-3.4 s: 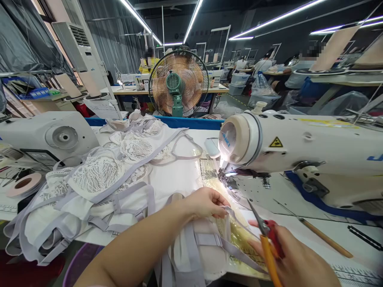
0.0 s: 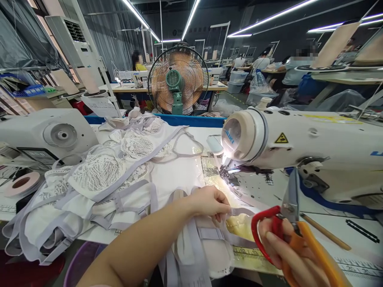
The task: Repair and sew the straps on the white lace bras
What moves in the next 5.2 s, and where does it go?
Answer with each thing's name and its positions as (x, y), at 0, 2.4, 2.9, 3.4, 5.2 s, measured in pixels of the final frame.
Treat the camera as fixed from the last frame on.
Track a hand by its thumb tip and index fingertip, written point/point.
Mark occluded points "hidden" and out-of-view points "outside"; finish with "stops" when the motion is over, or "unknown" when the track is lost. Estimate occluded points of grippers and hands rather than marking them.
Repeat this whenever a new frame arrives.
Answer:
red and orange handled scissors: (290, 222) (271, 231) (259, 221) (248, 211) hidden
left hand: (230, 213)/(228, 215) (240, 209)/(232, 211) (241, 214)/(232, 215) (238, 219)/(234, 221) (232, 208)/(231, 211)
right hand: (255, 226)/(263, 244) (252, 235)/(268, 242) unknown

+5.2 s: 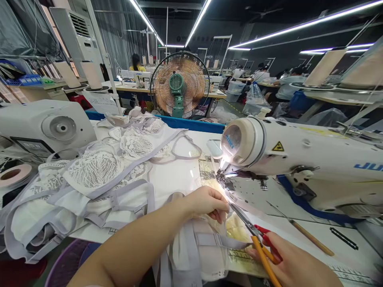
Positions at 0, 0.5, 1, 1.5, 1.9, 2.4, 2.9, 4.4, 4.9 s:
red and orange handled scissors: hidden (267, 241) (258, 238) (271, 237) (259, 228) (244, 217) (260, 217) (255, 216) (242, 215)
left hand: (229, 211)/(227, 213) (230, 210)/(228, 212) (231, 208)/(227, 211) (230, 209)/(227, 210) (234, 210)/(228, 210) (231, 219)/(227, 219) (231, 218)/(227, 218) (231, 223)/(225, 224) (231, 222)/(227, 222)

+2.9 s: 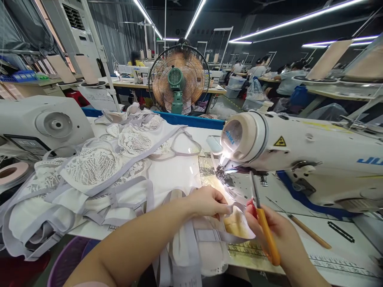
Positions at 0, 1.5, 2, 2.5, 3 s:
red and orange handled scissors: (259, 212) (254, 211) (242, 211) (236, 214) hidden
right hand: (241, 213)/(245, 218) (240, 212)/(248, 220) (235, 215)/(247, 221) (229, 219)/(244, 228) unknown

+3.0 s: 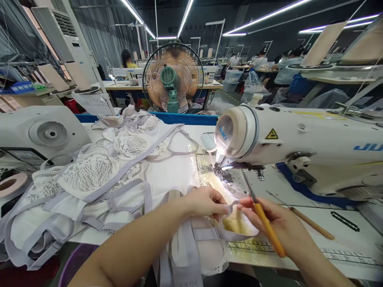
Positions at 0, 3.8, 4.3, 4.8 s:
white lace bra with lavender straps: (199, 236) (199, 226) stops
left hand: (230, 213)/(226, 214) (219, 206)/(219, 204) (218, 206)/(217, 205) (223, 207)/(220, 205)

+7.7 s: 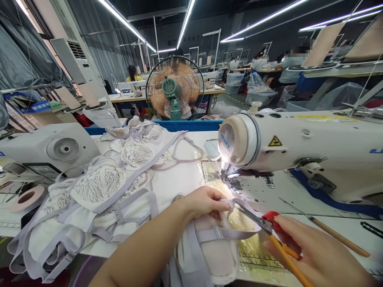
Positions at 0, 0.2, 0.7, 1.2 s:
red and orange handled scissors: (264, 227) (271, 231) (268, 228) hidden

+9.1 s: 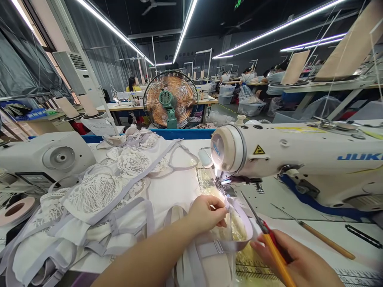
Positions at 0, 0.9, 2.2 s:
red and orange handled scissors: (268, 237) (250, 215) (246, 224)
left hand: (228, 213)/(226, 215) (234, 222)/(233, 224) (239, 230)/(233, 229)
right hand: (251, 237)/(257, 247) (238, 220)/(243, 225) (243, 228)/(258, 240)

